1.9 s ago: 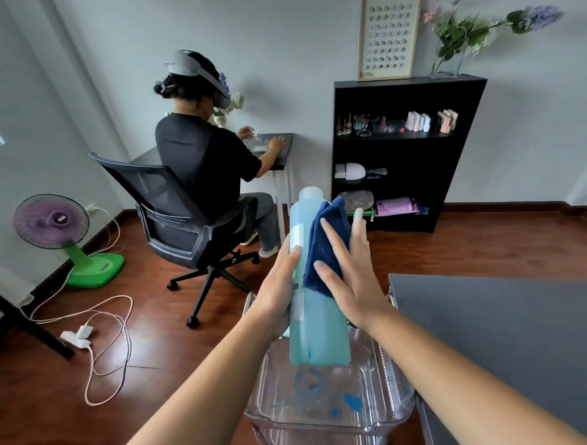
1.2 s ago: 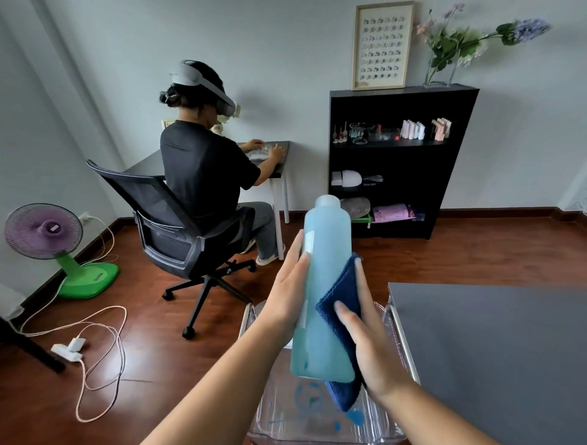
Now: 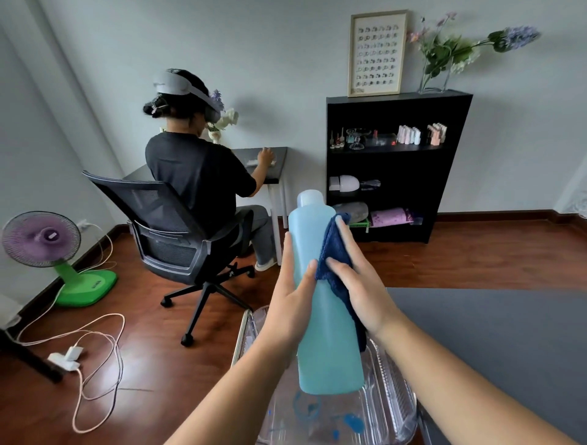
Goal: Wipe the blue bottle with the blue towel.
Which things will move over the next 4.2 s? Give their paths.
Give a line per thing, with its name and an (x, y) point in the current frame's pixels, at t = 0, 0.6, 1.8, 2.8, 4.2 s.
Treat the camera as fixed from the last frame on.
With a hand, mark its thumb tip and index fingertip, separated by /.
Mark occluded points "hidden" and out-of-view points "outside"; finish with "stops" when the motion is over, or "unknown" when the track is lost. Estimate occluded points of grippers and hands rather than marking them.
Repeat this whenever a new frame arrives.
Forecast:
light blue plastic bottle: (322, 294) (325, 273) (329, 273) (341, 244) (328, 184)
dark blue towel: (339, 271) (349, 264) (339, 264) (350, 201) (355, 228)
left hand: (317, 257)/(293, 225) (308, 234)/(300, 208) (316, 246)/(312, 222) (330, 244)/(328, 208) (327, 188)/(334, 174)
right hand: (324, 259)/(332, 216) (335, 247)/(341, 209) (330, 260)/(340, 215) (349, 205)/(351, 166) (342, 270)/(338, 206)

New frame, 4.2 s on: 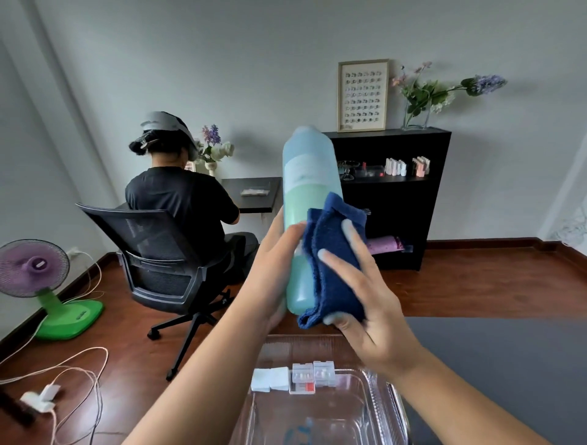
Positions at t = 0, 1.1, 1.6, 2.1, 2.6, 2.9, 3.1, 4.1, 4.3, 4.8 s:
light blue plastic bottle: (312, 220) (316, 209) (312, 197) (316, 197) (313, 192) (325, 192) (321, 190) stops
dark blue towel: (334, 261) (339, 239) (353, 240) (348, 241) (337, 231) (359, 239) (350, 224) (343, 225) (333, 193) (355, 201)
left hand: (310, 224)/(317, 210) (314, 210)/(311, 194) (315, 200)/(318, 195) (320, 209)/(312, 186) (309, 201)/(316, 188) (318, 204)/(306, 172) (313, 198)/(321, 184) (302, 195)/(298, 171) (318, 189)/(308, 163) (306, 189)/(315, 177)
right hand: (323, 300)/(318, 241) (347, 270)/(337, 221) (350, 253)/(348, 210) (346, 257)/(345, 214) (338, 256)/(330, 213) (354, 248)/(361, 209) (351, 251)/(348, 201) (341, 231)/(337, 185) (334, 200)/(319, 168) (357, 203)/(338, 176)

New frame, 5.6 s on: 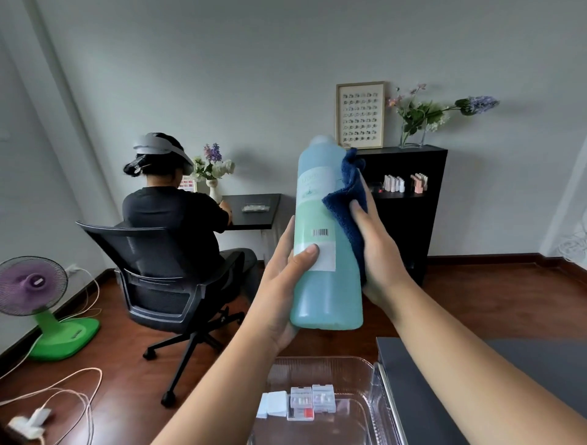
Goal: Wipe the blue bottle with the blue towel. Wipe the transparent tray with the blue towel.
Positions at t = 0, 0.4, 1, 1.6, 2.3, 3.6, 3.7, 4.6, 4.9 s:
light blue plastic bottle: (326, 235) (310, 255) (318, 285) (282, 357) (261, 394) (257, 402) (258, 395) stops
dark blue towel: (349, 206) (319, 233) (334, 255) (330, 383) (320, 425) (324, 421) (330, 425) outside outside
left hand: (319, 248)/(317, 214) (306, 237)/(308, 213) (318, 269)/(288, 222) (301, 370)/(273, 329) (278, 408)/(248, 375) (258, 433)/(239, 397) (240, 429)/(233, 400) (233, 415)/(233, 380) (234, 415)/(233, 380)
right hand: (346, 202)/(346, 169) (315, 247)/(318, 203) (328, 260)/(333, 218) (325, 367)/(319, 337) (317, 414)/(308, 391) (318, 407)/(306, 384) (324, 411)/(312, 388) outside outside

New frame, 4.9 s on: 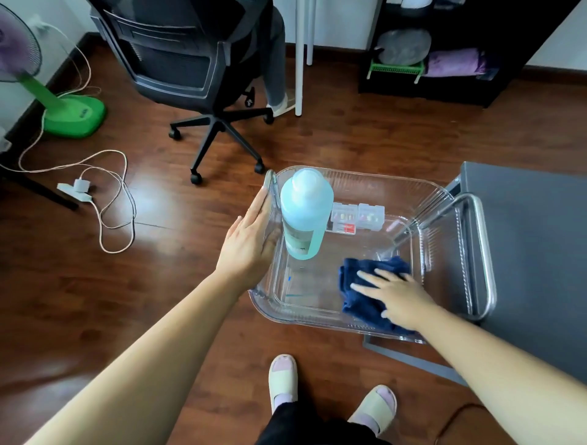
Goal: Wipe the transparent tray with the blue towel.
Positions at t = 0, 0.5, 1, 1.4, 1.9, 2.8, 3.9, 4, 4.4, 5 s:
dark blue towel: (374, 292) (346, 290) (361, 290) (390, 274) (351, 281) (304, 286) (307, 286) (297, 288) (353, 292) (342, 295)
right hand: (384, 307)/(351, 280) (354, 312)/(323, 290) (366, 312)/(338, 292) (396, 295)/(373, 269) (345, 277)/(341, 265) (310, 297)/(293, 276) (292, 305)/(291, 272) (275, 292)/(277, 267) (347, 301)/(337, 276) (340, 307)/(325, 288)

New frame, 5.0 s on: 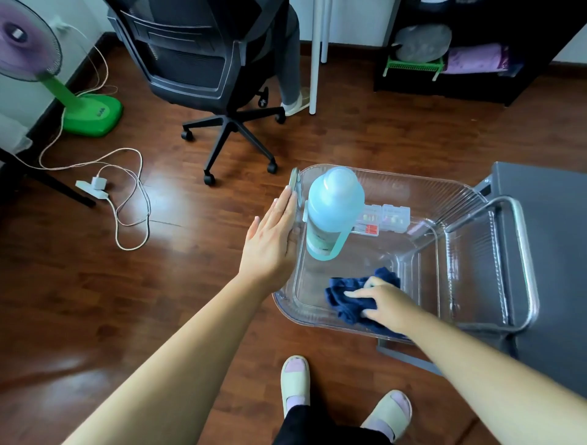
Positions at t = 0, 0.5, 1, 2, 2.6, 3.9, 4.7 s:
dark blue towel: (362, 299) (362, 299) (358, 299) (358, 290) (373, 280) (404, 283) (369, 297)
left hand: (291, 227)/(295, 191) (295, 226)/(295, 192) (294, 227)/(295, 191) (294, 230)/(297, 190) (295, 232)/(298, 190) (300, 235)/(297, 191) (305, 236)/(297, 191)
right hand: (361, 311)/(345, 291) (365, 308)/(348, 295) (360, 312)/(343, 297) (349, 291)/(341, 274) (373, 281)/(359, 267) (412, 274)/(394, 264) (371, 301)/(358, 290)

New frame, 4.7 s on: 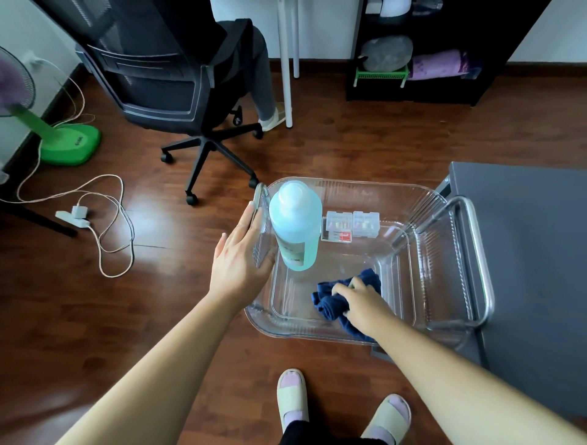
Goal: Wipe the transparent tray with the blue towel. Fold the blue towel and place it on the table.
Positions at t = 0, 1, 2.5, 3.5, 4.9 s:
dark blue towel: (347, 303) (477, 266) outside outside outside
left hand: (273, 249)/(262, 206) (400, 247)/(426, 190) outside (547, 326)/(543, 266) (297, 237)/(264, 173)
right hand: (350, 306)/(336, 296) (432, 233)/(414, 214) outside outside (322, 227)/(330, 177)

